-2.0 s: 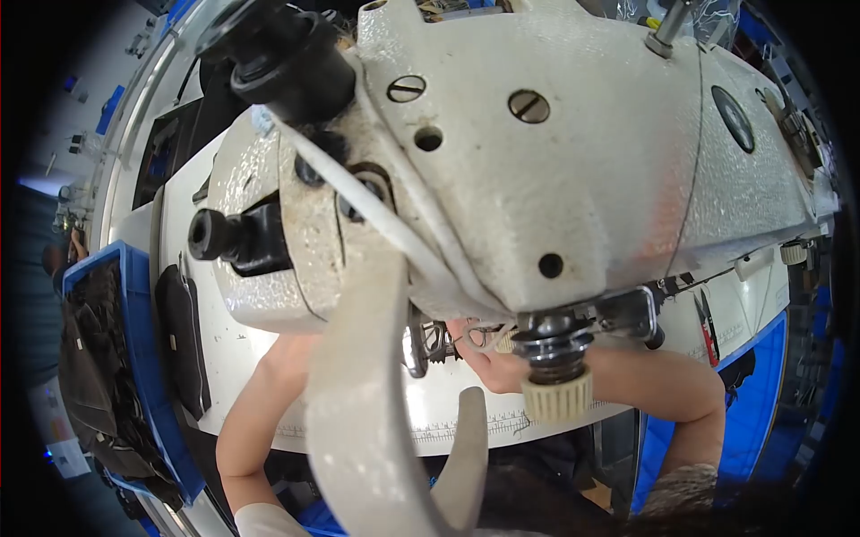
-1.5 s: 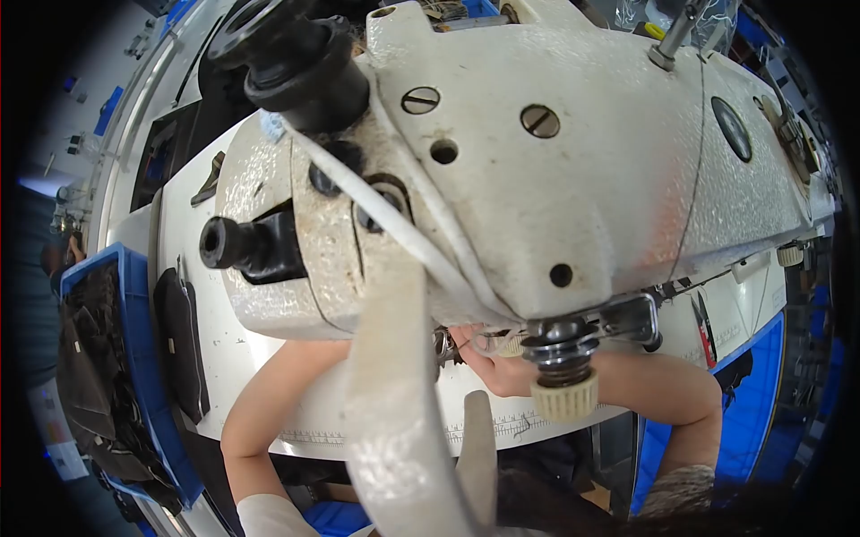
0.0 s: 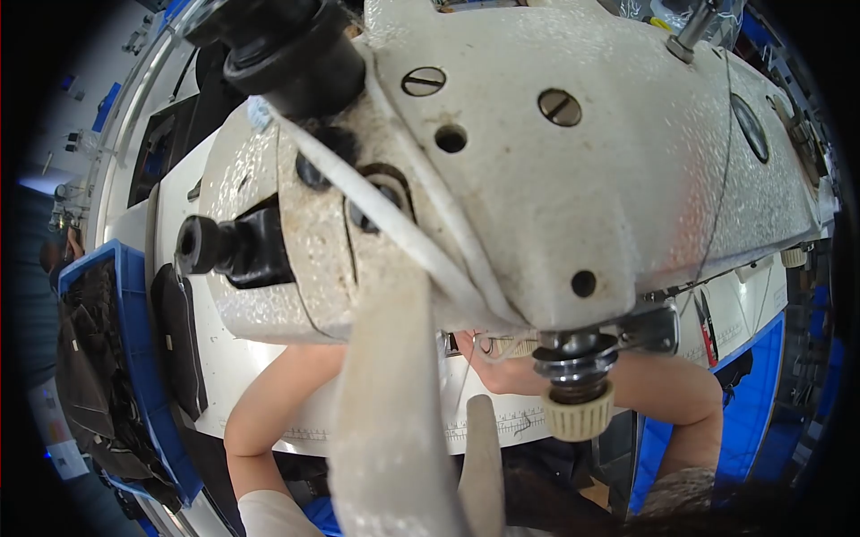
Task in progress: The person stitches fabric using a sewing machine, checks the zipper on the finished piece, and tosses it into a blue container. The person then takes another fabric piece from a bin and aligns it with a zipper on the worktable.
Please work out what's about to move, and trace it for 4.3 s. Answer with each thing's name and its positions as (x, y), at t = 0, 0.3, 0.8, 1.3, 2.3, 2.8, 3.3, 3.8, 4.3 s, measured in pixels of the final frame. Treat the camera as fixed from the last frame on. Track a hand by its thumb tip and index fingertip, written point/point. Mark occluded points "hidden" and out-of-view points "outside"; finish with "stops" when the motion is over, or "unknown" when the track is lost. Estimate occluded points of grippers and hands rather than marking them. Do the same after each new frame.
dark plaid-lined fabric piece with zipper: hidden hidden hidden (318, 349) (279, 350) (257, 351) (308, 329) (305, 293) (346, 343)
left hand: (426, 330)/(431, 298) (429, 334)/(436, 302) (431, 348)/(442, 312) (435, 367)/(449, 327) (437, 328)/(431, 310) (431, 332)/(435, 307) (447, 351)/(457, 311) (336, 359)/(399, 346) (392, 384)/(398, 354)
right hand: (489, 343)/(494, 342) (489, 351)/(499, 351) (502, 356)/(510, 346) (488, 348)/(495, 348) (500, 346)/(510, 343) (493, 353)/(501, 344) (496, 345)/(497, 333) (481, 334)/(456, 311) (483, 346)/(478, 333)

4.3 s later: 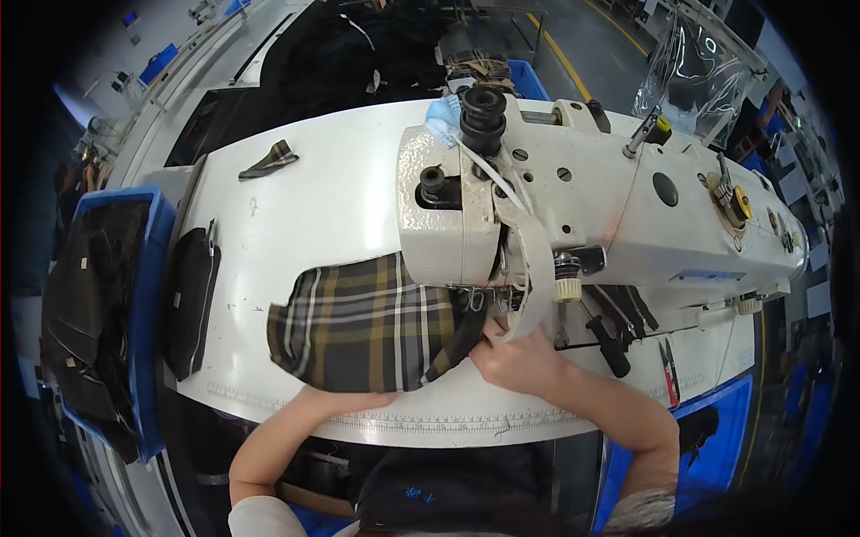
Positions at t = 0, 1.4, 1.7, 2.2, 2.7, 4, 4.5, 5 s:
dark plaid-lined fabric piece with zipper: (374, 326) (338, 290) (326, 328) (330, 334) (328, 334) (332, 335) (335, 336) (334, 322)
left hand: (407, 366)/(417, 342) (427, 339)/(437, 312) (435, 344)/(453, 320) (443, 346)/(454, 331) (430, 330)/(436, 319) (442, 345)/(460, 319) (449, 349)/(471, 323) (426, 333)/(446, 315)
right hand: (483, 351)/(482, 340) (481, 355)/(485, 345) (483, 374)/(493, 365) (492, 371)/(502, 361) (488, 361)/(494, 353) (492, 356)/(498, 348) (496, 363)/(502, 358) (493, 363)/(498, 351)

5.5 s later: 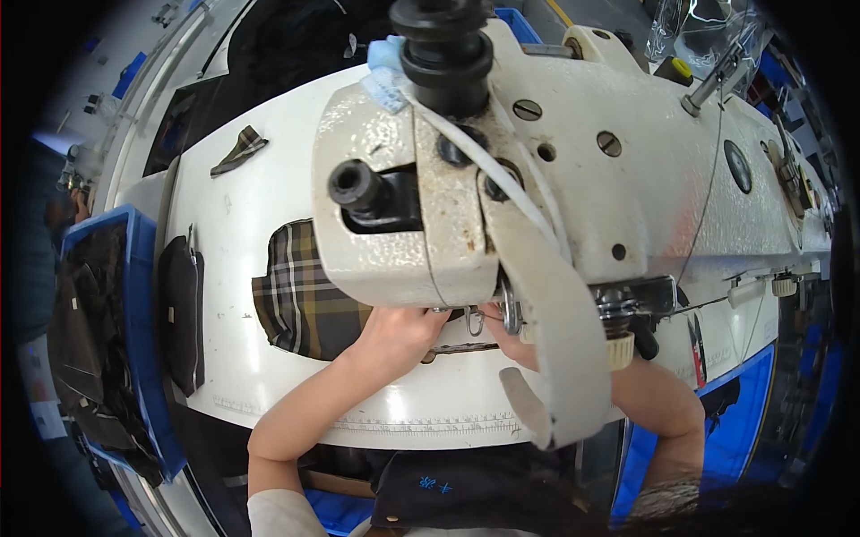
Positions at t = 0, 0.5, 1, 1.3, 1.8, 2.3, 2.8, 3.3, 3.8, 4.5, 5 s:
dark plaid-lined fabric piece with zipper: (322, 306) (344, 279) (328, 314) (382, 489) (416, 520) (418, 514) (412, 502) (403, 444) (406, 465) (534, 478) (707, 407)
left hand: (433, 326)/(446, 303) (434, 321)/(447, 289) (397, 378)/(414, 354) (369, 518)/(375, 503) outside outside (363, 534)/(339, 528) (273, 467)/(269, 420) (273, 494)/(272, 443) (329, 452)/(352, 381) (395, 409)/(399, 379)
right hand: (495, 343)/(487, 311) (494, 316)/(474, 295) (476, 389)/(472, 338) (429, 525)/(413, 504) outside outside outside (504, 521)/(495, 513) (514, 531)/(508, 522) (609, 534)/(618, 519) (709, 428)/(729, 428)

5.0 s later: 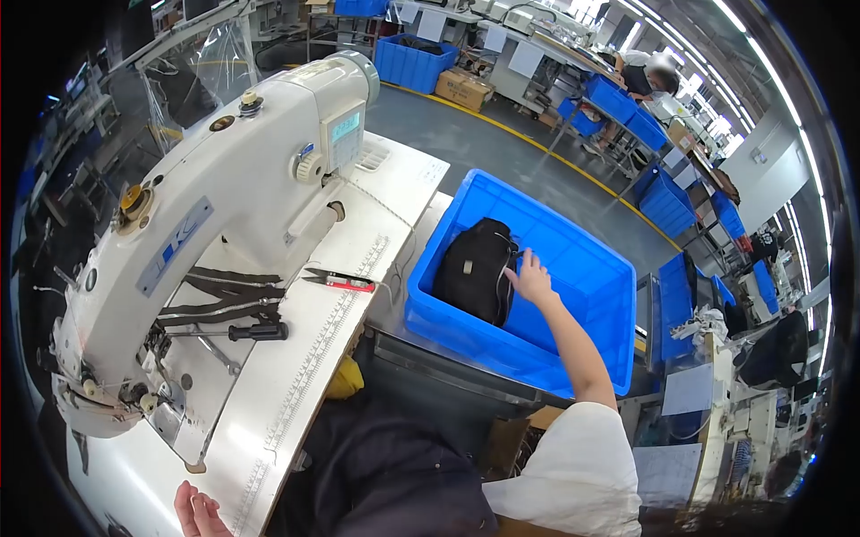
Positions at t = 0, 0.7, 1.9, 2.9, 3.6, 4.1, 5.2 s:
dark plaid-lined fabric piece: hidden hidden hidden hidden hidden (182, 519) (174, 492)
dark zipper strip with metal teeth: hidden hidden hidden (241, 465) (237, 455) (233, 446) (214, 445)
black-handled screwdriver: (242, 333) (242, 333) (240, 270) (291, 283) stops
left hand: (195, 500)/(185, 484) (187, 520)/(190, 511) (233, 517)/(233, 510) outside unknown
right hand: (505, 270)/(525, 245) (466, 241)/(480, 246) (238, 301)/(230, 283) (231, 418)/(193, 411) (245, 448)/(209, 445) (256, 438)/(205, 438) (225, 438)/(188, 441)

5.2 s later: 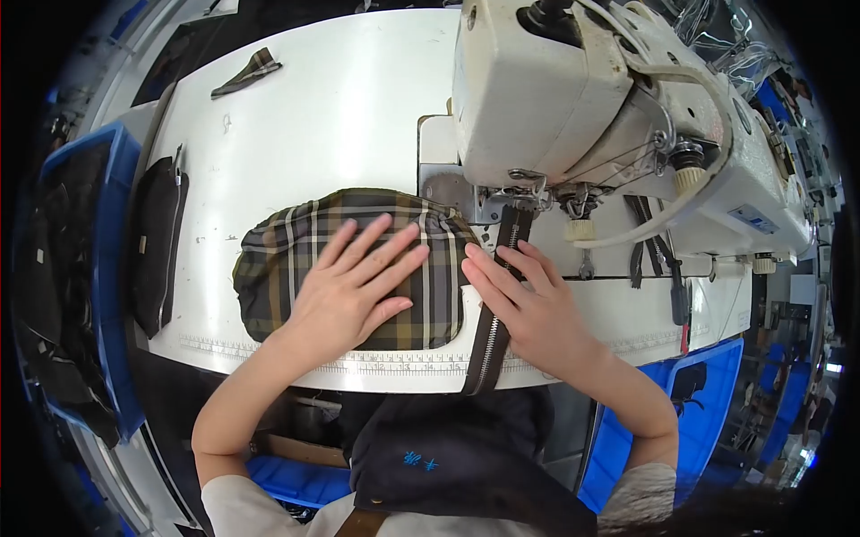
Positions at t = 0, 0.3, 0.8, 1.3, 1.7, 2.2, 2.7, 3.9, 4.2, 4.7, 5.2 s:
dark plaid-lined fabric piece: (360, 268) (351, 275) (347, 272) (343, 253) (345, 242) (333, 225) (333, 211) (339, 188) (332, 190) (326, 187) (322, 187)
dark zipper strip with metal teeth: (497, 302) (495, 305) (499, 308) (498, 300) (508, 300) (439, 313) (443, 303) (452, 303) (452, 306) stops
left hand: (404, 311)/(415, 243) (305, 306)/(282, 242) (411, 370)/(421, 331) (403, 299)/(406, 289) (398, 295)/(435, 266) (411, 252)/(427, 226) (422, 245)/(434, 218) (433, 222)/(453, 191) (434, 227)/(449, 194) (434, 222)/(444, 196) (436, 227)/(441, 201)
right hand: (509, 306)/(475, 264) (511, 306)/(475, 266) (512, 313)/(477, 272) (509, 301)/(474, 260) (523, 305)/(502, 264) (458, 311)/(436, 281) (470, 308)/(448, 277) (476, 292)/(462, 263) (475, 285)/(460, 261) (484, 282)/(463, 259) (471, 292)/(458, 267)

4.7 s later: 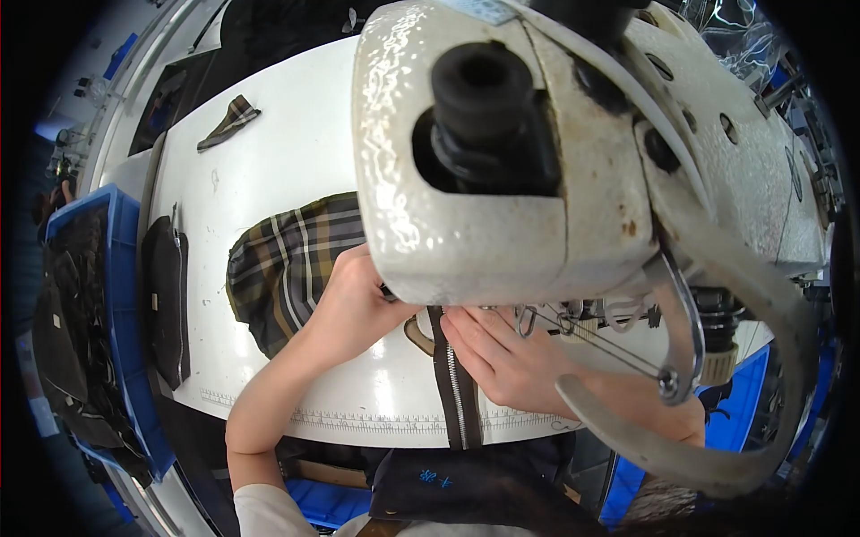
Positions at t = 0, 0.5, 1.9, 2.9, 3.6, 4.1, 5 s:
dark plaid-lined fabric piece: (306, 264) (303, 265) (306, 264) (307, 263) (329, 267) (327, 267) (301, 253)
dark zipper strip with metal teeth: (453, 372) (452, 373) (450, 371) (449, 370) (452, 377) (450, 377) (478, 369)
left hand: (423, 292)/(431, 264) (426, 297)/(429, 270) (421, 295)/(433, 263) (421, 295)/(432, 261) (404, 327)/(424, 298) (406, 332)/(425, 299) (422, 295)/(438, 283)
right hand: (487, 340)/(462, 320) (474, 350)/(457, 327) (474, 355)/(455, 329) (485, 344)/(462, 321) (477, 341)/(466, 330) (473, 329)/(453, 313) (489, 322)/(465, 302)

